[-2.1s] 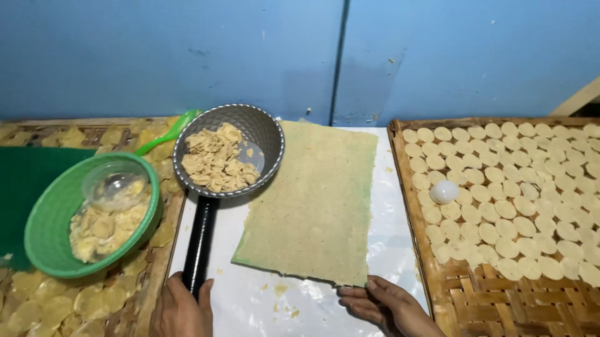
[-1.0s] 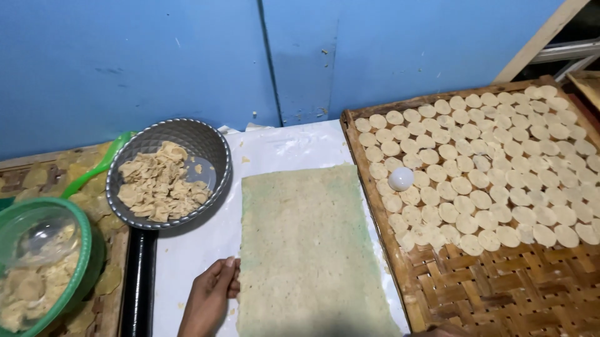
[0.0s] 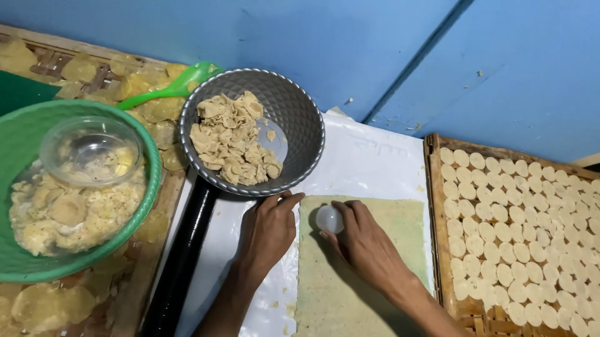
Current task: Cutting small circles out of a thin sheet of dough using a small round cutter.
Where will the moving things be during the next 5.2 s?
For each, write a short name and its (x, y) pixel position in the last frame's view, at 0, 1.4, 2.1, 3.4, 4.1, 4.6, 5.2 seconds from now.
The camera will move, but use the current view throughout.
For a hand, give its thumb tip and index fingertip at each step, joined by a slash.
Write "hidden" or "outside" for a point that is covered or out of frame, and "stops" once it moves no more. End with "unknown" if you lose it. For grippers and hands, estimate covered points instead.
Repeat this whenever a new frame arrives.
small translucent white round cutter: (329, 219) (346, 209) (335, 205) (354, 208) (381, 213) (375, 209) (401, 216)
right hand: (325, 234)/(339, 203) (339, 215)/(353, 193) (323, 212)/(335, 197) (346, 212)/(353, 202) (375, 222)/(383, 201) (365, 213)/(374, 206) (396, 217)/(405, 207)

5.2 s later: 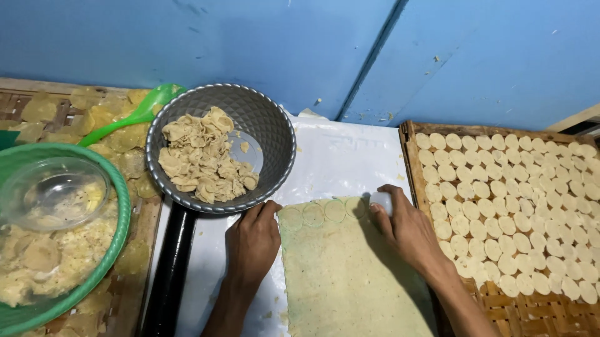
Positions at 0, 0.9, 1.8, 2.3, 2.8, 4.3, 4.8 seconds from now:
small translucent white round cutter: (381, 203) (371, 197) (392, 199) (397, 197) (294, 247) (317, 235) (338, 236)
right hand: (374, 206)/(382, 194) (362, 202)/(373, 197) (382, 201)/(397, 201) (393, 199)/(402, 190) (285, 259)/(298, 232) (302, 245)/(318, 228) (333, 243)/(341, 225)

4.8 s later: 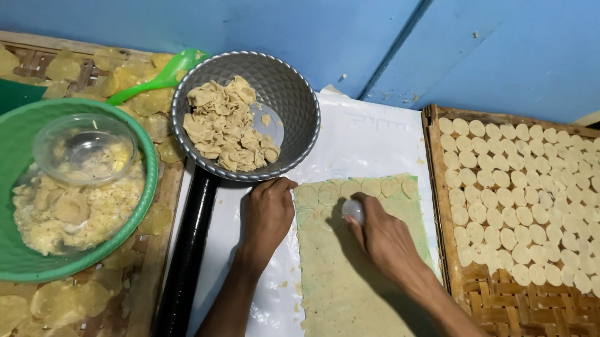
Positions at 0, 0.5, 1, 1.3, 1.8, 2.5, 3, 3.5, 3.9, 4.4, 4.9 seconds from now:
small translucent white round cutter: (352, 212) (349, 210) (350, 209) (362, 207) (373, 210) (400, 215) (407, 223) (410, 227) (406, 227) (403, 226) (380, 212)
left hand: (283, 193)/(293, 188) (284, 194)/(291, 187) (284, 190)/(295, 186) (283, 191)/(296, 188) (286, 193)/(294, 188) (355, 209)/(359, 195) (363, 200)/(358, 201) (376, 206)/(376, 207) (349, 212)/(346, 210) (355, 210)/(354, 210) (307, 191)/(304, 178)
right hand: (347, 217)/(355, 201) (337, 211)/(353, 206) (340, 213)/(350, 202) (357, 215)/(364, 200) (368, 215)/(378, 198) (395, 220)/(408, 206) (404, 227)/(414, 216) (406, 232)/(417, 219) (401, 231)/(413, 219) (399, 231)/(411, 219) (373, 220)/(388, 200)

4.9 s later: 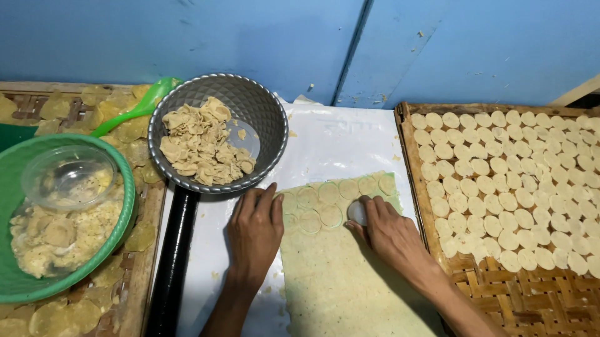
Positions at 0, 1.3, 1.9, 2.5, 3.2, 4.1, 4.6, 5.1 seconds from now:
small translucent white round cutter: (358, 213) (383, 200) (361, 202) (360, 200) (380, 199) (297, 250) (279, 246) (306, 242)
left hand: (278, 199)/(275, 187) (265, 197)/(265, 201) (258, 192)/(258, 196) stops
right hand: (351, 221)/(366, 200) (378, 206)/(382, 192) (360, 209)/(361, 192) (356, 207)/(359, 197) (376, 205)/(384, 190) (290, 259)/(301, 232) (269, 257)/(283, 238) (296, 253)/(310, 229)

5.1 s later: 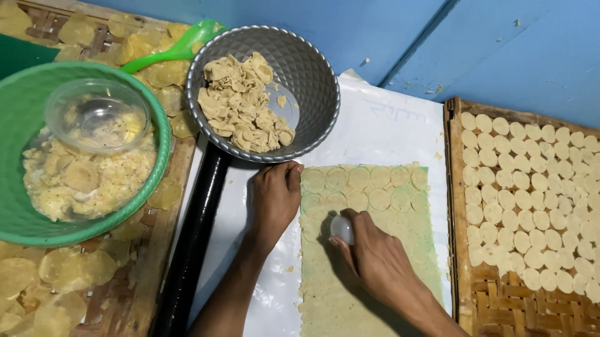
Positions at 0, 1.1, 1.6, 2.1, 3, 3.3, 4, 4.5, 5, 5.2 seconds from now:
small translucent white round cutter: (341, 229) (337, 228) (362, 230) (361, 225) (430, 189) (437, 170) (381, 193) (382, 193) (416, 207) (406, 202)
thin dough sheet on green mat: (369, 247) (369, 247) (369, 247) (369, 247) (372, 245) (374, 228) stops
small cut dough circle: (356, 200) (356, 200) (356, 200) (356, 200) (360, 198) (362, 177) stops
left hand: (298, 171)/(297, 174) (298, 173)/(296, 177) (300, 172)/(297, 176) (299, 171)/(296, 174) (303, 183)/(308, 173) (302, 176)/(304, 171) (296, 170)/(301, 153) (297, 173)/(304, 154) (297, 177)/(303, 156) (298, 179)/(303, 156)
right hand: (332, 239)/(345, 217) (325, 238)/(340, 223) (357, 238)/(366, 217) (349, 232)/(360, 218) (439, 175)/(428, 178) (437, 160)/(443, 156) (374, 194)/(388, 188) (374, 198)/(381, 187) (408, 217)/(419, 196) (401, 210)/(408, 192)

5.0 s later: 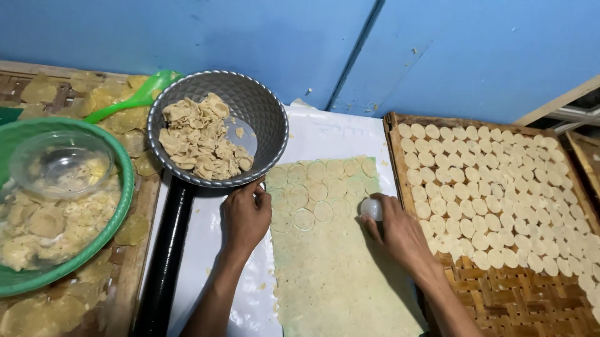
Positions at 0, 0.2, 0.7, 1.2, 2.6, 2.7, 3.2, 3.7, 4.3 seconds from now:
small translucent white round cutter: (371, 209) (362, 206) (363, 204) (386, 200) (299, 246) (292, 244) (288, 240) (307, 234) (310, 239)
right hand: (367, 218)/(373, 200) (359, 213)/(363, 197) (354, 207)/(364, 202) (381, 205)/(390, 195) (291, 256)/(305, 231) (285, 256)/(298, 230) (278, 251)/(294, 232) (298, 244)/(309, 225) (296, 246)/(314, 231)

